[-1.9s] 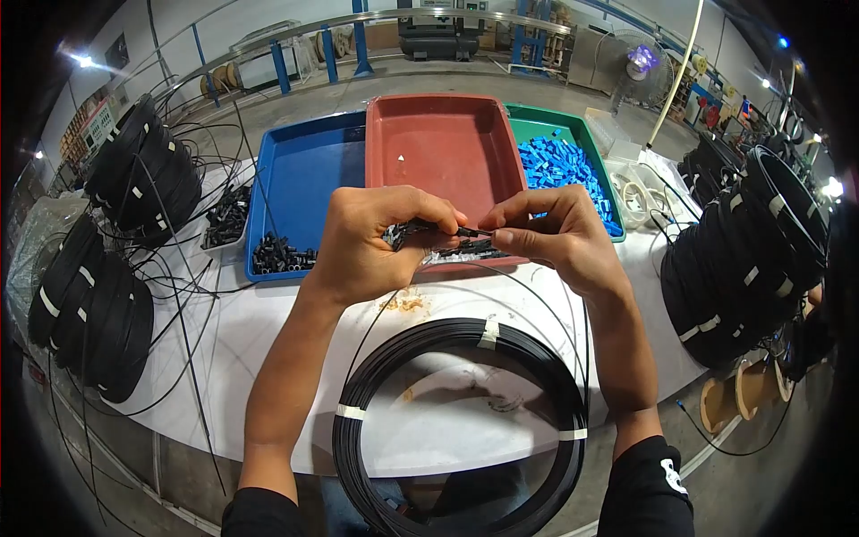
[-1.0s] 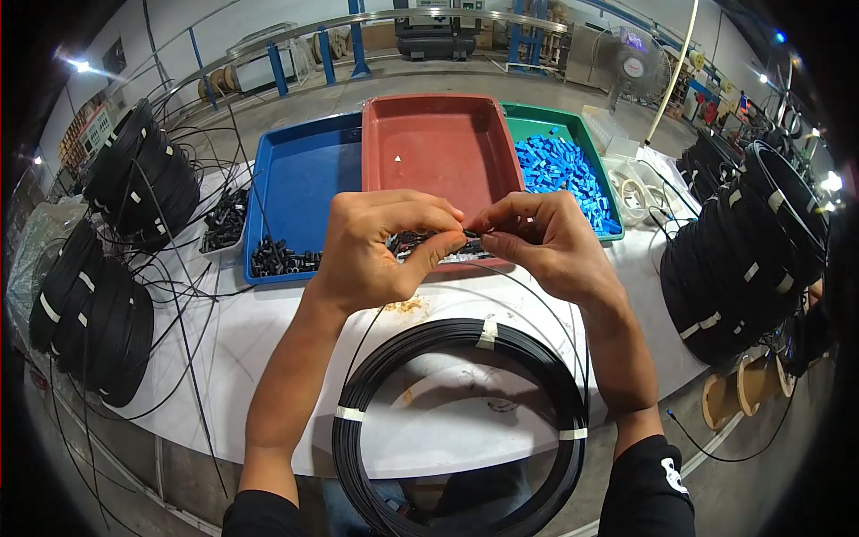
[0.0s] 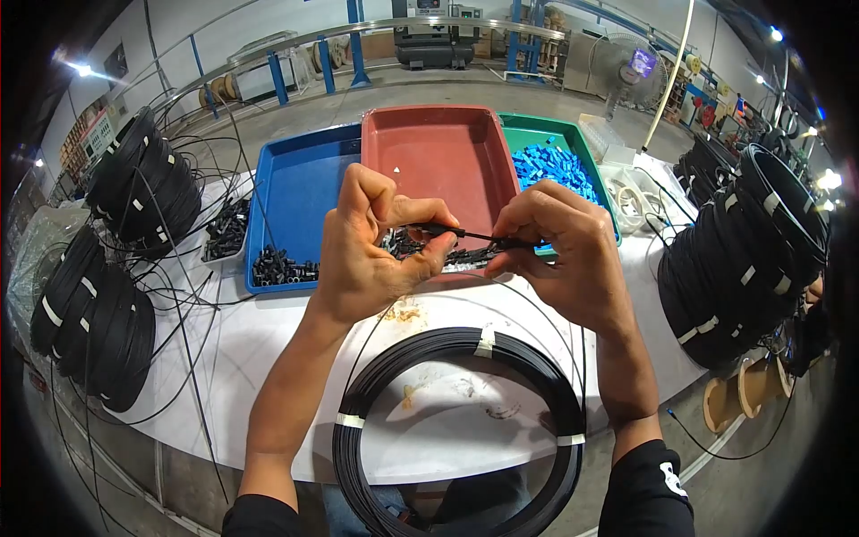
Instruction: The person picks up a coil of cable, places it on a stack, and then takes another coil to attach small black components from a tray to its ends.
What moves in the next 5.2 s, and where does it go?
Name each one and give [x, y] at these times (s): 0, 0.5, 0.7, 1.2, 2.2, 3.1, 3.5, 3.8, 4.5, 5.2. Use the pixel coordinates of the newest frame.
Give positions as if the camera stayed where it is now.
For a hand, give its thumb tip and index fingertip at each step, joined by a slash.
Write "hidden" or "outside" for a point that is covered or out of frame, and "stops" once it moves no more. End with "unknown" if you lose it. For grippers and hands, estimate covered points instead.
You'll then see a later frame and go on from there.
black connector body: [440, 230] [451, 246] [451, 248] [451, 249] [448, 257] [456, 271] [457, 266] [471, 281] stops
small black screw cap: [513, 243] [478, 249] hidden hidden hidden hidden [476, 265] [484, 274] stops
left hand: [452, 238]/[390, 210] [453, 240]/[394, 200] [437, 234]/[390, 202] [445, 243]/[419, 223] [418, 283]/[417, 275] [444, 303]/[443, 288] [439, 295]/[415, 287] [441, 311]/[429, 296] [438, 301]/[416, 290] [434, 303]/[427, 290]
right hand: [493, 248]/[502, 227] [482, 256]/[483, 243] [483, 251]/[474, 246] [493, 246]/[481, 236] [474, 264]/[476, 255] [483, 260]/[477, 258] [483, 279]/[479, 261] [495, 270]/[484, 262] [480, 273]/[471, 266] [483, 279]/[473, 271]

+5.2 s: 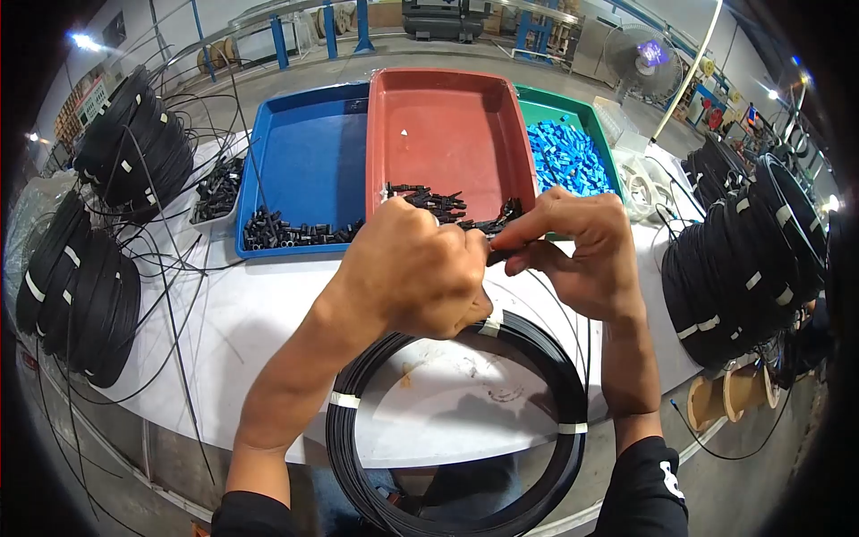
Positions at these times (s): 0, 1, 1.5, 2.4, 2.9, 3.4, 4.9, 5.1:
black connector body: [493, 255] [485, 248] [478, 232] [505, 177] [477, 202] [464, 214] [482, 208] [475, 207]
small black screw cap: [506, 252] [496, 247] [495, 231] hidden hidden hidden hidden hidden
left hand: [449, 276]/[443, 261] [452, 260]/[433, 253] [436, 262]/[451, 236] [401, 227]/[407, 227] [409, 232]/[415, 221] [409, 241]/[410, 233] [452, 209]/[460, 186] [440, 192]/[472, 156]
right hand: [507, 253]/[500, 242] [510, 248]/[503, 230] [497, 224]/[497, 213] [550, 196]/[515, 176] [529, 219]/[493, 198] [513, 237]/[481, 215] [537, 219]/[509, 200] [540, 220]/[504, 208]

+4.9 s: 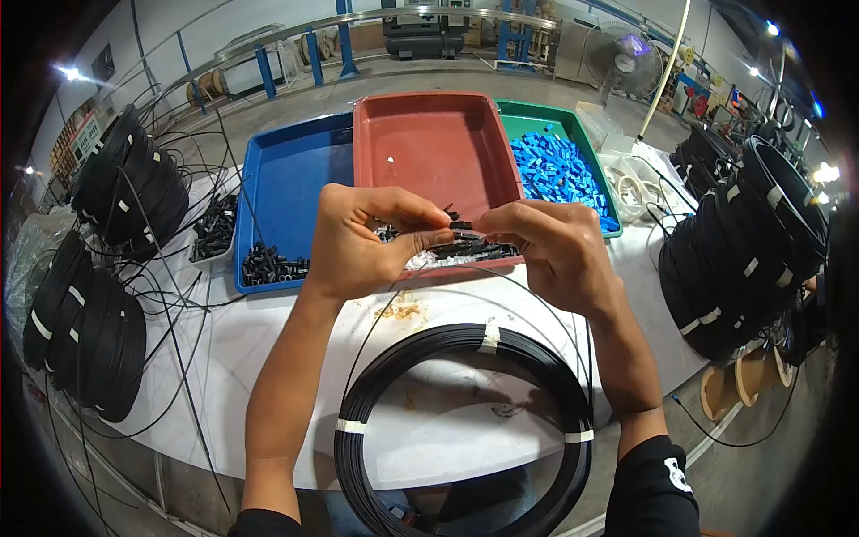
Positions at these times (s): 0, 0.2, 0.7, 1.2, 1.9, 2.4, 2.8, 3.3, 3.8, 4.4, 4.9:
black connector body: [464, 234] [457, 234] [453, 238] [438, 259] [387, 305] [394, 298] [399, 292] [406, 285] [370, 302] [366, 315] [392, 302]
blue connector housing: hidden hidden hidden hidden hidden hidden hidden [411, 195] [358, 289] [342, 316] [334, 317]
left hand: [436, 237]/[441, 215] [423, 222]/[449, 185] [414, 230]/[448, 183] [406, 241]/[443, 192] [471, 181]/[476, 169] [558, 159]/[570, 153] [561, 157]/[573, 151] [413, 207]/[411, 166] [371, 294]/[355, 258] [346, 321]/[336, 287] [348, 317]/[317, 273]
right hand: [519, 238]/[489, 224] [523, 239]/[486, 232] [496, 251]/[466, 217] [464, 260]/[460, 242] [409, 321]/[389, 303] [411, 324]/[388, 310] [408, 333]/[383, 321] [436, 303]/[405, 282] [411, 305]/[384, 293] [420, 332]/[367, 308] [416, 304]/[413, 282]

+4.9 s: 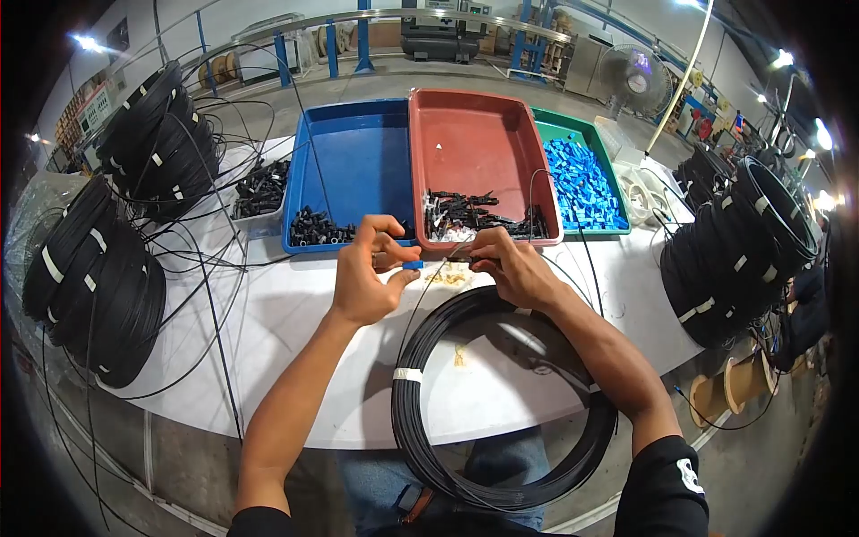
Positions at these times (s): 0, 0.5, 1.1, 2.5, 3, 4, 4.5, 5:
black connector body: [460, 259] [452, 271] [451, 286] [436, 313] [443, 318] stops
small black screw cap: hidden [469, 269] hidden hidden [457, 319] stops
blue connector housing: [412, 266] [422, 275] [433, 290] [422, 321] [431, 315] [431, 315] [460, 382] [497, 464]
left hand: [417, 271]/[396, 228] [424, 278]/[401, 231] [433, 294]/[426, 246] [438, 409]/[402, 357] [428, 414]/[408, 357] [548, 486]/[581, 480] [538, 520]/[575, 526] outside/[323, 409]
right hand: [477, 264]/[478, 244] [475, 268]/[477, 250] [460, 291]/[460, 275] [444, 344]/[435, 301] [649, 394]/[656, 386] [622, 404]/[631, 392] [661, 409]/[665, 394] [808, 280]/[811, 272]

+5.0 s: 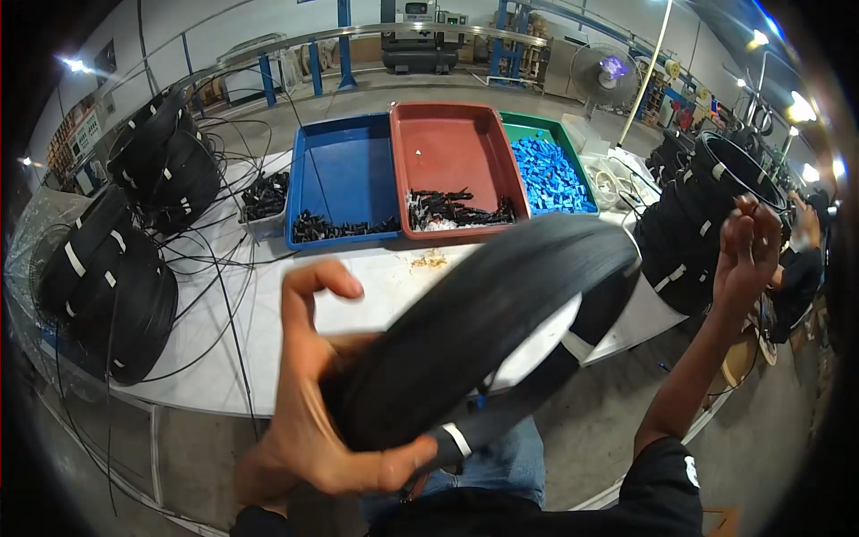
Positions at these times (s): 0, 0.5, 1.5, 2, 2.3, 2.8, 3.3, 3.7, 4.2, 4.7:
taped coil of black cable: [483, 342] [500, 400] [459, 363] stops
blue connector housing: [479, 400] [468, 431] [420, 298] [420, 298] [420, 298] hidden hidden hidden hidden hidden
small black screw cap: hidden hidden hidden hidden [347, 224] [324, 205] [368, 224] [371, 229] stops
left hand: [439, 442]/[337, 280] [437, 420]/[394, 329] [392, 303]/[369, 261] [324, 229]/[341, 227] [341, 226]/[356, 221] [322, 206]/[325, 199] [367, 232]/[362, 223] [368, 236]/[366, 226] stops
right hand: [750, 214]/[754, 207] [602, 272]/[613, 252] [487, 254]/[486, 248] [504, 200]/[501, 193] [440, 180]/[434, 171] [406, 233]/[401, 226] stops

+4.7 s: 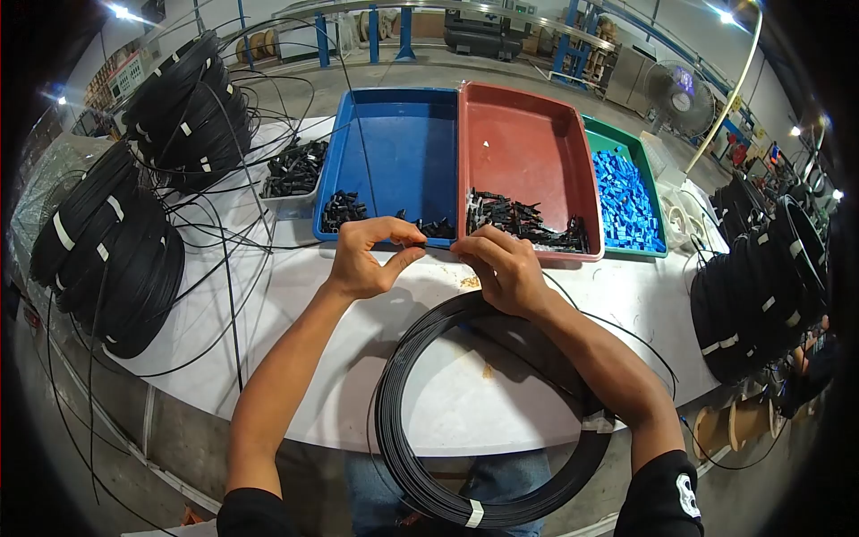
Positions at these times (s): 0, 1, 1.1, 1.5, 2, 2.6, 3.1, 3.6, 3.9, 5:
small black screw cap: [421, 244] [429, 253] [431, 255] [449, 264] hidden hidden hidden hidden hidden hidden
black connector body: hidden hidden hidden hidden hidden hidden [539, 195] [551, 176] [533, 184] [438, 219]
left hand: [418, 252]/[417, 240] [426, 259]/[424, 259] [428, 259]/[426, 259] [440, 265]/[438, 238] [442, 200]/[450, 192] [522, 214]/[529, 209] [521, 217]/[530, 208] [552, 178]/[555, 162] [528, 198]/[521, 164] [439, 233]/[433, 196]
right hand: [464, 255]/[457, 248] [471, 262]/[463, 252] [467, 269]/[461, 259] [462, 273]/[457, 256] [464, 275]/[454, 266] [462, 282]/[462, 279] [459, 284]/[463, 273] [459, 280]/[464, 275] stops

